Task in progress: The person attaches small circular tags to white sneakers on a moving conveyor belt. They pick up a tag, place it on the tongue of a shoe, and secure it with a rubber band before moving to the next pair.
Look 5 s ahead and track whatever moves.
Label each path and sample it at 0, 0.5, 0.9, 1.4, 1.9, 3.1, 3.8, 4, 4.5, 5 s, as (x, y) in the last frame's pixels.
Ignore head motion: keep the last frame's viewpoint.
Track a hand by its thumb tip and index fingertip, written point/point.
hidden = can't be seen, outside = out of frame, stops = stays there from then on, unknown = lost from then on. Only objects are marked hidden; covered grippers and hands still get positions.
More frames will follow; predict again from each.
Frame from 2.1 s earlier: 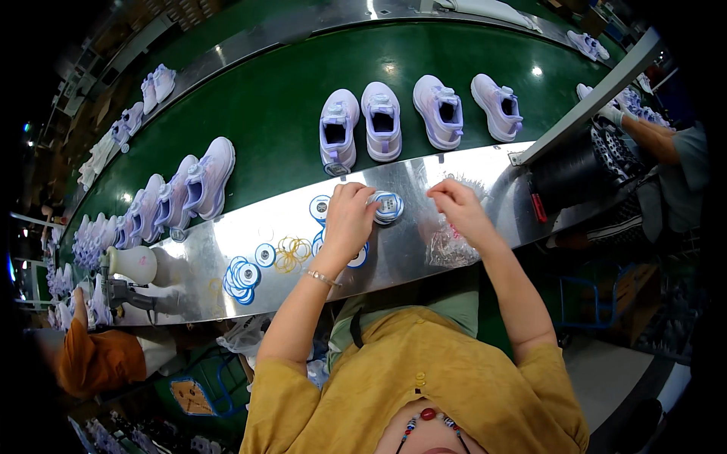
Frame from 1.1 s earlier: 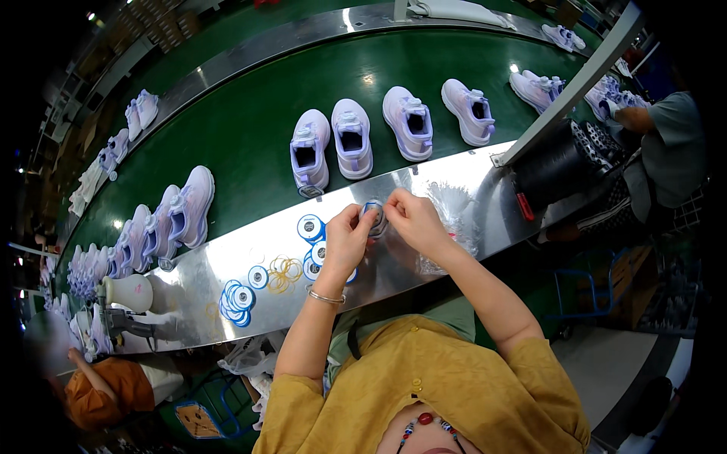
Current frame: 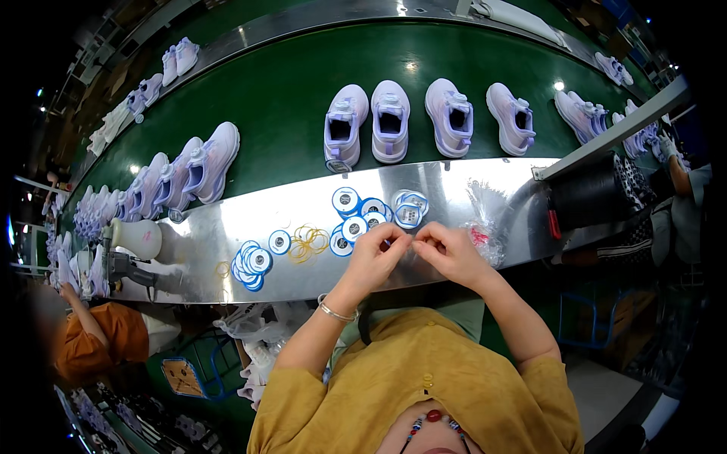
round blue-rimmed text tag: (417, 219) (393, 247) (387, 243) hidden hidden hidden hidden hidden hidden hidden
round blue-rimmed logo tag: (354, 228) (345, 231) (336, 222) (383, 217) (416, 204) (498, 112) (447, 96) (447, 118) (446, 122) (434, 120)
thin clear plastic loop fastener: (411, 237) (382, 234) (374, 229) (398, 220) (425, 207) (467, 123) (444, 90) (449, 94) (449, 107) (431, 105)
left hand: (408, 240)/(406, 243) (348, 231)/(330, 228) (339, 221)/(329, 217) (381, 215)/(376, 212) (412, 204)/(407, 203) (450, 125)/(442, 125) (427, 93)/(427, 94) (449, 100)/(449, 101) (441, 105)/(440, 107) (424, 112)/(426, 94)
right hand: (418, 244)/(420, 241) (387, 236)/(393, 239) (379, 230)/(383, 232) (402, 220)/(406, 224) (431, 207)/(435, 210) (488, 134)/(489, 129) (464, 93)/(459, 89) (456, 89)/(451, 89) (454, 101)/(452, 103) (437, 101)/(436, 102)

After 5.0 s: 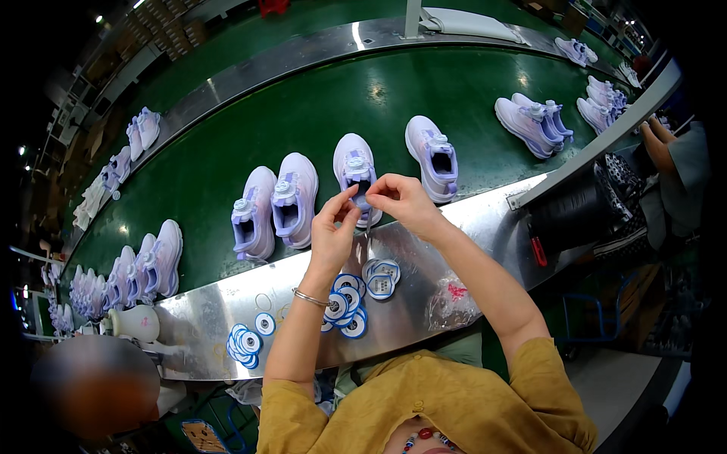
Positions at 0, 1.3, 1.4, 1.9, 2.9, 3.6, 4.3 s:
round blue-rimmed logo tag: (368, 224) (351, 225) (349, 231) (339, 233) hidden hidden hidden
thin clear plastic loop fastener: (365, 202) (348, 213) (343, 217) (334, 219) hidden hidden hidden
thin clear plastic loop fastener: hidden hidden hidden hidden hidden (490, 234) (465, 290)
left hand: (358, 211)/(358, 188) (344, 219)/(339, 191) (342, 219)/(336, 191) (332, 221)/(325, 193) (334, 253)/(333, 240) (500, 293)/(496, 264) (396, 311)/(389, 295)
right hand: (369, 198)/(369, 197) (351, 210)/(353, 209) (347, 214)/(349, 213) (337, 217)/(338, 215) (479, 219)/(477, 216) (498, 224)/(496, 223) (469, 285)/(467, 285)

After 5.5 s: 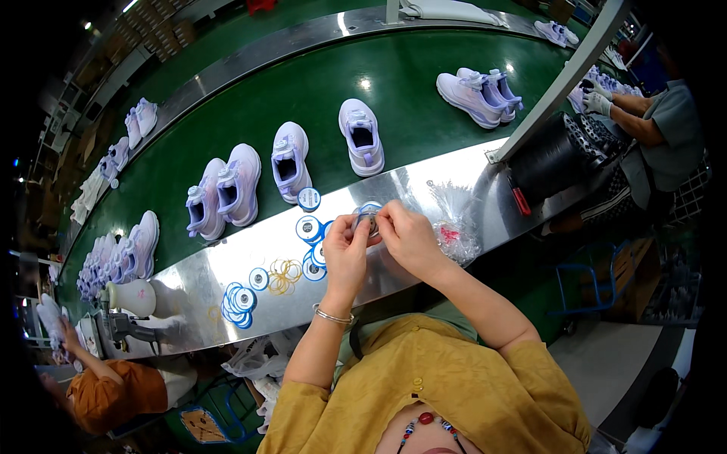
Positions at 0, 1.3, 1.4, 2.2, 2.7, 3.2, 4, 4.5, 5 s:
round blue-rimmed text tag: (368, 225) (329, 255) (332, 250) (325, 245) hidden hidden hidden hidden hidden
round blue-rimmed logo tag: (308, 227) (304, 231) (303, 231) (297, 229) (337, 206) (367, 214) (426, 204) (444, 223) (486, 187)
thin clear plastic loop fastener: (376, 218) (325, 249) (329, 246) (323, 240) (358, 219) (384, 203) (416, 207) (436, 231) (497, 177)
left hand: (366, 219)/(368, 218) (287, 232)/(278, 224) (288, 231)/(280, 227) (278, 235)/(267, 218) (330, 210)/(324, 209) (348, 204)/(357, 205) (326, 326)/(325, 319) (342, 350)/(346, 339) (355, 344)/(360, 336)
right hand: (380, 217)/(385, 218) (329, 249)/(333, 250) (331, 246)/(335, 248) (327, 241)/(330, 241) (361, 218)/(369, 221) (388, 205)/(390, 207) (419, 213)/(419, 216) (437, 232)/(436, 234) (496, 178)/(494, 181)

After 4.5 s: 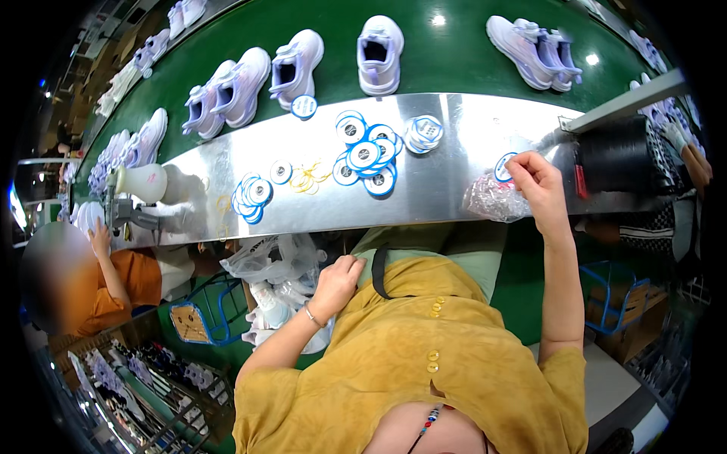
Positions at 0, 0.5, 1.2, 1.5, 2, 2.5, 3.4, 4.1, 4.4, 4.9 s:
white and lilac sneaker: (518, 51) (518, 51) (514, 28) (509, 29) (503, 16) outside stops
round blue-rimmed logo tag: (507, 167) (592, 140) (582, 97) (567, 83) (539, 60) (506, 38) (487, 37) stops
thin clear plastic loop fastener: (508, 165) (584, 137) (567, 95) (539, 73) (502, 64) (495, 38) (478, 34) stops
left hand: (355, 274)/(363, 262) (372, 270)/(381, 263) (532, 59)/(536, 53) (492, 52)/(497, 45) (490, 57)/(488, 60) (480, 31)/(481, 32) (468, 34)/(473, 32) (467, 43)/(478, 24) (468, 43)/(477, 24) (468, 39)/(471, 20)
right hand: (510, 166)/(507, 169) (583, 138)/(579, 140) (570, 98)/(568, 101) (550, 86)/(552, 86) (517, 75)/(519, 71) (513, 50)/(510, 45) (486, 34)/(486, 36) (475, 36)/(479, 39) stops

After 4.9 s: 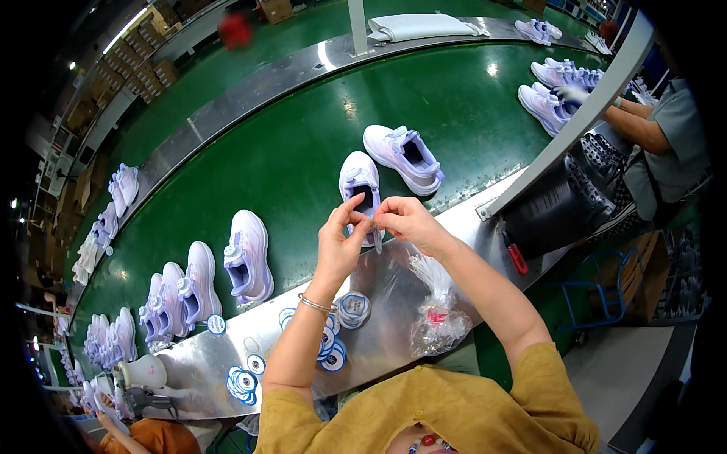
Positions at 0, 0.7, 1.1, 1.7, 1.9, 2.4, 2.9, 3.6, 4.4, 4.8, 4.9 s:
white and lilac sneaker: (360, 190) (365, 197) (367, 195) (363, 198) (363, 197) (368, 196) (366, 191) (371, 188) (382, 183) stops
left hand: (367, 223)/(363, 197) (350, 189)/(355, 166) (357, 194)/(362, 175) (351, 203)/(344, 189) (350, 203)/(347, 192) (360, 203)/(358, 194) (353, 183)/(354, 173) (382, 182)/(371, 179) (386, 179)/(374, 174) (375, 180)/(366, 177) (373, 180)/(362, 178)
right hand: (376, 218)/(377, 221) (377, 193)/(379, 177) (382, 195)/(374, 188) (371, 187)/(363, 179) (371, 188)/(357, 178) (379, 191)/(367, 177) (368, 204)/(366, 196) (370, 204)/(367, 197) (379, 202)/(373, 192) (372, 209)/(367, 195) (372, 210)/(366, 196)

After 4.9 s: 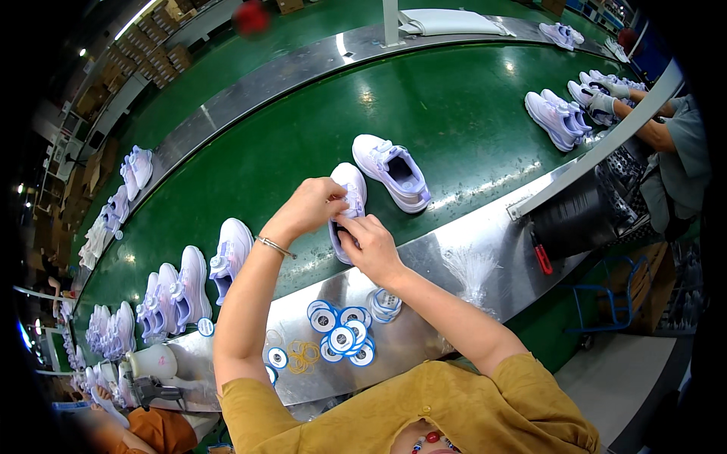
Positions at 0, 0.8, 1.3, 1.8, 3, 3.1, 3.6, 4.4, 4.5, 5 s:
white and lilac sneaker: (350, 210) (341, 216) (333, 226) (324, 231) (311, 234) (309, 235) (302, 237) (318, 210) stops
white and lilac sneaker: (392, 171) (392, 171) (392, 171) (392, 171) (392, 171) (392, 171) (349, 193) (395, 191) stops
left hand: (348, 202)/(338, 198) (340, 212)/(332, 203) (327, 237)/(330, 229) (319, 247)/(320, 233) (302, 241)/(302, 224) (302, 243)/(300, 224) (298, 252)/(275, 225) (385, 201)/(366, 172) (384, 198)/(371, 170) (383, 193)/(396, 175)
right hand: (344, 234)/(339, 220) (337, 242)/(332, 227) (320, 218)/(327, 206) (316, 224)/(318, 213) (307, 229)/(317, 218) (305, 231)/(312, 220) (360, 208)/(360, 183) (411, 189)/(408, 164) (416, 188)/(406, 168) (403, 197)/(404, 182)

